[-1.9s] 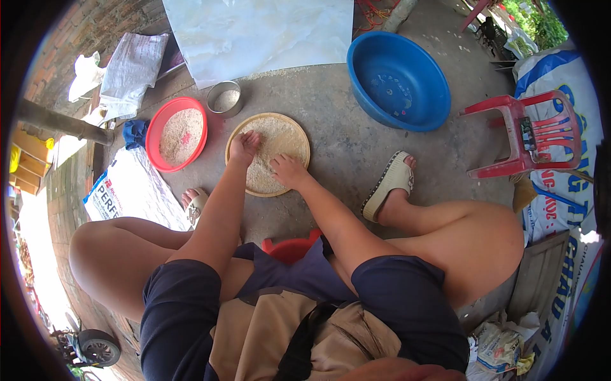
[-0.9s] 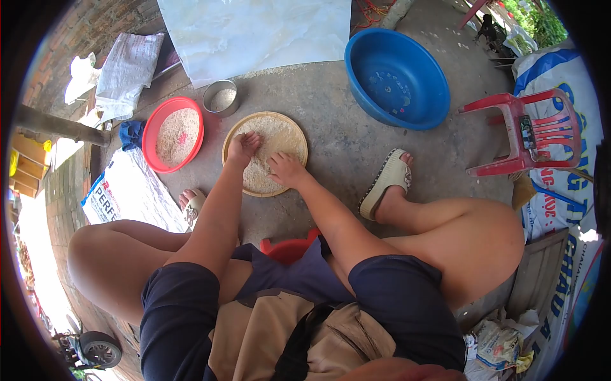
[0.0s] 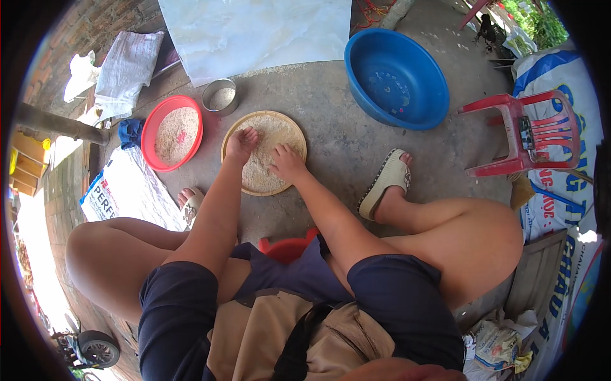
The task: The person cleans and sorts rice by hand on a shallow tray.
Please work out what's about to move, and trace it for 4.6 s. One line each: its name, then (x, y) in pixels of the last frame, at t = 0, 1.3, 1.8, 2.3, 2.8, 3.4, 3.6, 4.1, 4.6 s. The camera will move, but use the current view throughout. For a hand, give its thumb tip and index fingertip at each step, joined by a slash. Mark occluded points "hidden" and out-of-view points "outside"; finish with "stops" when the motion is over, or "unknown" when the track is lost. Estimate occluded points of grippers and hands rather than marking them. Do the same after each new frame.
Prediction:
left hand: (242, 129)/(251, 128) (251, 135)/(260, 134) (254, 133)/(263, 133) (248, 137)/(256, 135) (251, 135)/(260, 135) (244, 134)/(253, 133) (246, 135)/(255, 133) (245, 133)/(256, 131) (252, 135)/(262, 134)
right hand: (272, 163)/(274, 155) (280, 155)/(279, 152) (267, 148)/(268, 144) (272, 166)/(270, 157) (265, 143)/(266, 141) (274, 163)/(274, 157) (270, 158)/(271, 156) (264, 152)/(269, 146) (266, 143)/(266, 142)

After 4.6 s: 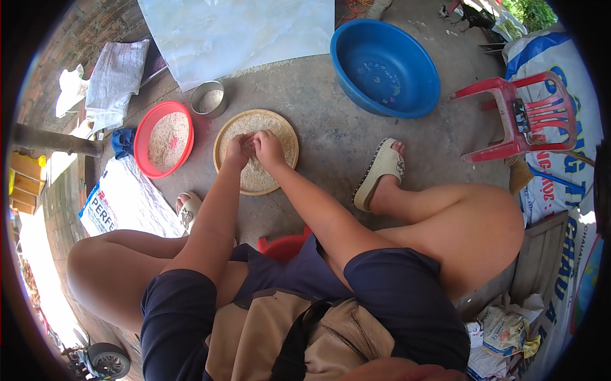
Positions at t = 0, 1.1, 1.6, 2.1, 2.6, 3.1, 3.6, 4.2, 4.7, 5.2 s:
round woven bamboo tray of rice: (256, 152) (256, 152) (256, 152) (256, 152) (256, 152) (256, 152) (256, 152) (256, 152) (257, 152) (269, 144)
left hand: (243, 134)/(252, 133) (233, 136)/(243, 133) (238, 132)/(247, 130) (231, 136)/(240, 133) (233, 132)/(241, 131) (248, 127)/(258, 125) (233, 114)/(240, 111) (216, 100)/(210, 95) (220, 148)/(213, 136) (226, 146)/(222, 142)
right hand: (256, 142)/(257, 140) (257, 150)/(259, 147) (253, 155)/(257, 142) (267, 160)/(264, 156) (241, 110)/(236, 116) (256, 102)/(252, 119) (256, 137)/(258, 122) unknown

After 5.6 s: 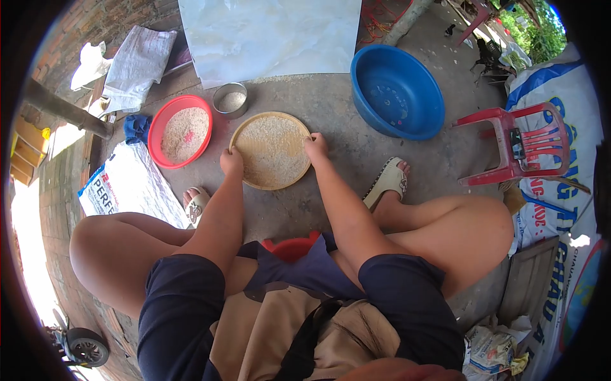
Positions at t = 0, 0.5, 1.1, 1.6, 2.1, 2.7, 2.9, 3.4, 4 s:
round woven bamboo tray of rice: (271, 150) (273, 144) (275, 144) (275, 144) (275, 144) (261, 142) (283, 141) (282, 143) (292, 87)
left hand: (233, 146)/(233, 150) (236, 145)/(236, 153) (238, 144)/(236, 151) (238, 144)/(237, 152) (238, 143)/(237, 150) (225, 141)/(224, 149) (244, 139)/(243, 148) (245, 141)/(243, 150) (243, 84)/(241, 89)
right hand: (309, 136)/(313, 137) (562, 122)/(542, 36) (511, 72)/(483, 2) (517, 82)/(484, 16) (334, 62)/(330, 64) (298, 134)/(301, 135) (321, 132)/(324, 135) (320, 135)/(323, 138) (340, 83)/(343, 79)

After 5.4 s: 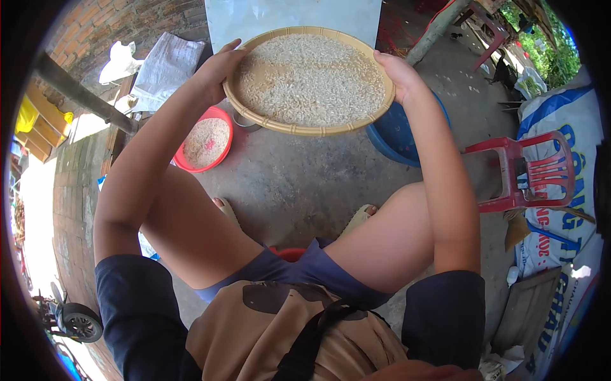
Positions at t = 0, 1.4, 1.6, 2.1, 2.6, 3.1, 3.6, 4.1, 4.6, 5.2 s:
round woven bamboo tray of rice: (308, 79) (318, 68) (301, 62) (324, 64) (319, 60) (299, 60) (300, 58) (319, 62) (304, 59) (307, 61)
left hand: (245, 48)/(249, 46) (259, 39)/(265, 39) (256, 32)/(264, 35) (268, 38)/(272, 37) (265, 28)/(270, 28) (256, 31)/(261, 34) (251, 30)/(257, 32) (261, 33)/(265, 32) (253, 30)/(257, 31) (256, 33)/(260, 31)
right hand: (370, 54)/(355, 60) (372, 48)/(365, 48) (369, 49)/(365, 49) (379, 41)/(375, 42) (377, 45)/(368, 44) (359, 47)/(353, 46) (360, 42)/(356, 41) (370, 48)/(365, 47) (362, 49)/(356, 47) (367, 46)/(363, 43)

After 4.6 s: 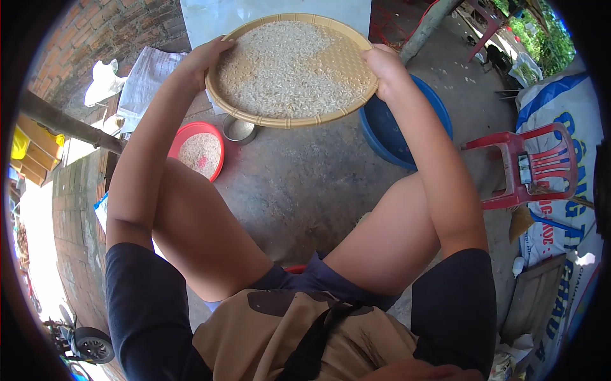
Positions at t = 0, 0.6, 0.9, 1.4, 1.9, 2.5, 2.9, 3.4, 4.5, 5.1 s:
round woven bamboo tray of rice: (292, 70) (295, 72) (288, 73) (305, 74) (294, 70) (308, 74) (304, 73) (303, 129) (290, 178) (289, 179)
left hand: (232, 41)/(237, 41) (235, 45)/(240, 41) (231, 43)/(237, 41) (236, 45)/(240, 43) (231, 44)/(238, 45) (234, 44)/(241, 43) (239, 47)/(244, 44) (263, 112)/(255, 106) (262, 175)/(251, 164) (296, 184)/(295, 180)
right hand: (356, 54)/(349, 51) (361, 50)/(357, 46) (358, 51)/(357, 47) (365, 51)/(359, 49) (364, 46)/(358, 42) (372, 47)/(364, 45) (362, 53)/(358, 53) (349, 114)/(354, 113) (318, 168)/(321, 165) (311, 158)/(315, 155)

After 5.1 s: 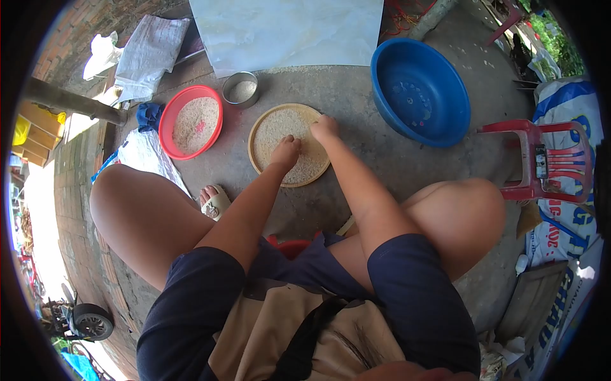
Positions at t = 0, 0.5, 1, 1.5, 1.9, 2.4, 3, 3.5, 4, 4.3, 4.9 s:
left hand: (298, 151)/(298, 146) (305, 128)/(306, 126) (295, 160)/(295, 141) (290, 143)/(287, 141) (309, 131)/(309, 130) (300, 160)/(300, 152) (292, 129)/(291, 128) (303, 129)/(300, 122) (301, 164)/(302, 152) (298, 158)/(298, 156) (309, 125)/(308, 121)
right hand: (316, 124)/(321, 121) (304, 116)/(294, 126) (311, 124)/(306, 129) (305, 127)/(299, 135) (312, 126)/(306, 131) (308, 129)/(306, 133) (306, 127)/(301, 135) (313, 122)/(306, 127) (307, 125)/(302, 133) (306, 128)/(302, 135) (310, 122)/(302, 126)

